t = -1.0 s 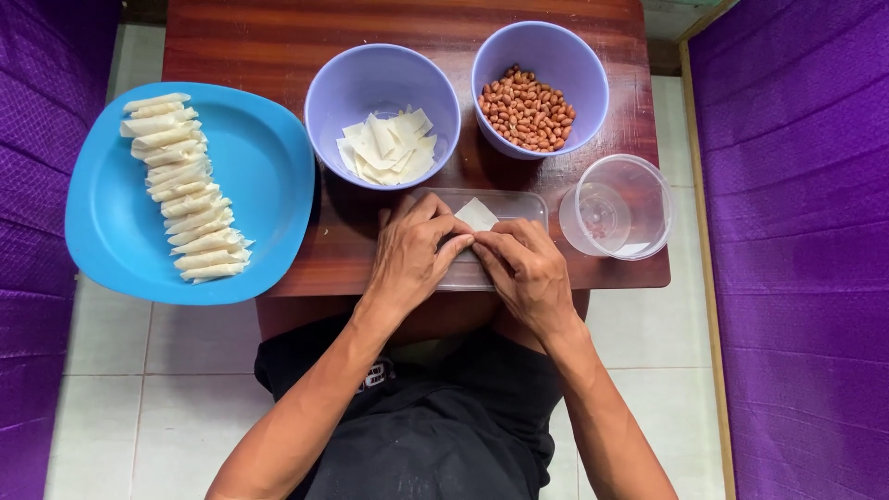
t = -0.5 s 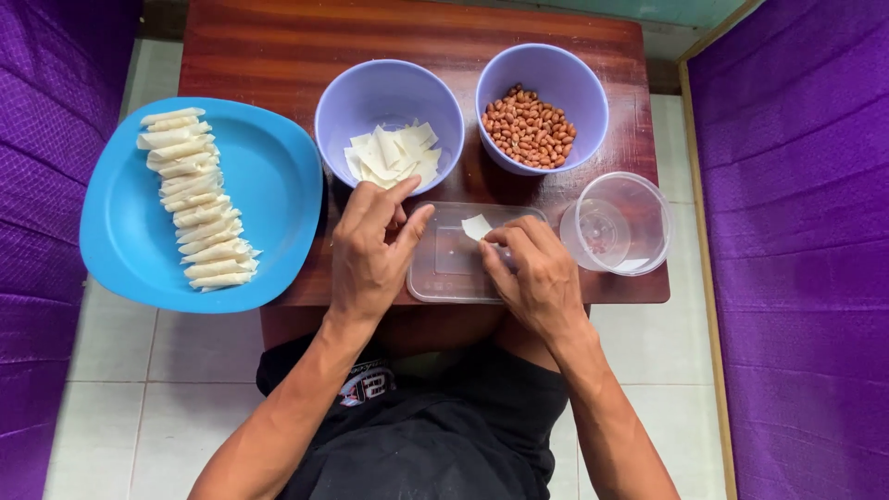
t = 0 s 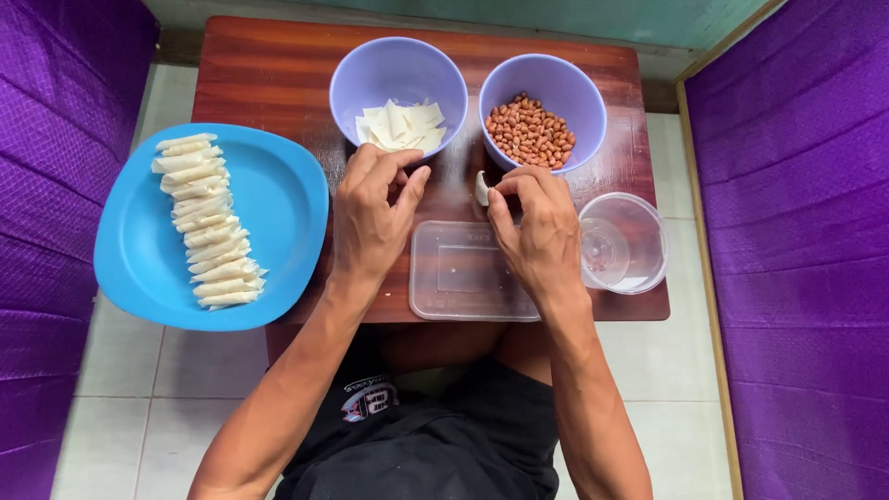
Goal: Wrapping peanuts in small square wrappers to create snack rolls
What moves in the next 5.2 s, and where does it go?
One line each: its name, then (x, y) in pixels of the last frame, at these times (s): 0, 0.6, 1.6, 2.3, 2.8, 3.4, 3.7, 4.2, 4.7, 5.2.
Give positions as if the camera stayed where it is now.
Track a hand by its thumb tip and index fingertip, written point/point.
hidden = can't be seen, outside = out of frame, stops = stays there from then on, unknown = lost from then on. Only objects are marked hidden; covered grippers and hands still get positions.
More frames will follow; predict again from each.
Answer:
small white square wrapper: (482, 189) (461, 216) (457, 228) (455, 226) (455, 225) (457, 222) (456, 222) (459, 219) (456, 220) (464, 224)
clear rectangular plastic lid: (478, 271) (456, 240) stops
left hand: (429, 167)/(425, 158) (450, 295)/(441, 255) (454, 247)/(448, 246) (450, 247)/(448, 245) (450, 245)/(446, 245) (452, 239)/(448, 235) (451, 240)/(445, 238) (451, 235)/(447, 232) (453, 230)/(451, 221) (462, 239)/(459, 232)
right hand: (493, 190)/(499, 194) (466, 221)/(472, 222) (460, 245)/(460, 247) (458, 240)/(464, 243) (458, 243)/(458, 243) (456, 235)/(458, 238) (457, 235)/(456, 238) (455, 229)/(456, 232) (456, 226)/(460, 230) (465, 235)/(457, 237)

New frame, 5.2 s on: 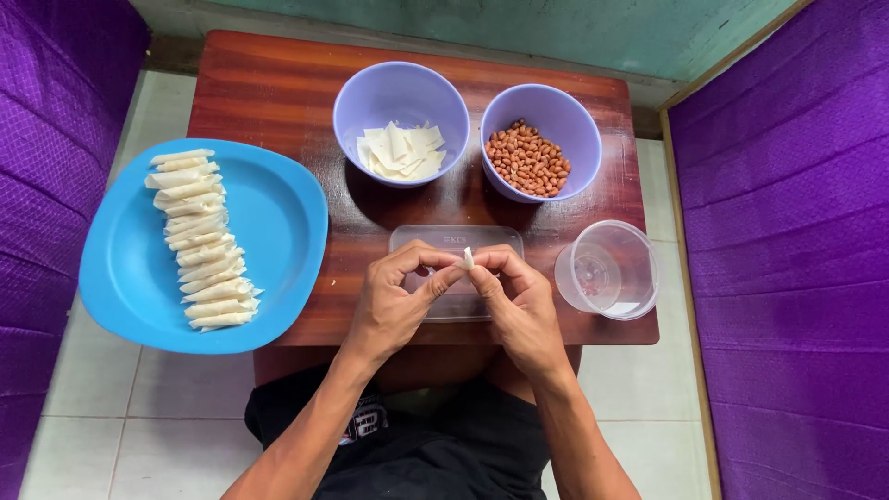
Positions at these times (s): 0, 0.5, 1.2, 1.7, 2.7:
small white square wrapper: (468, 258) (464, 267) (442, 277) (385, 293) (184, 289)
left hand: (466, 273)/(463, 266) (467, 283)/(461, 269) (464, 288)/(453, 276) (407, 320)/(400, 299) (176, 299)/(172, 287)
right hand: (469, 270)/(460, 271) (469, 280)/(447, 279) (467, 285)/(445, 267) (399, 302)/(384, 305) (205, 292)/(193, 287)

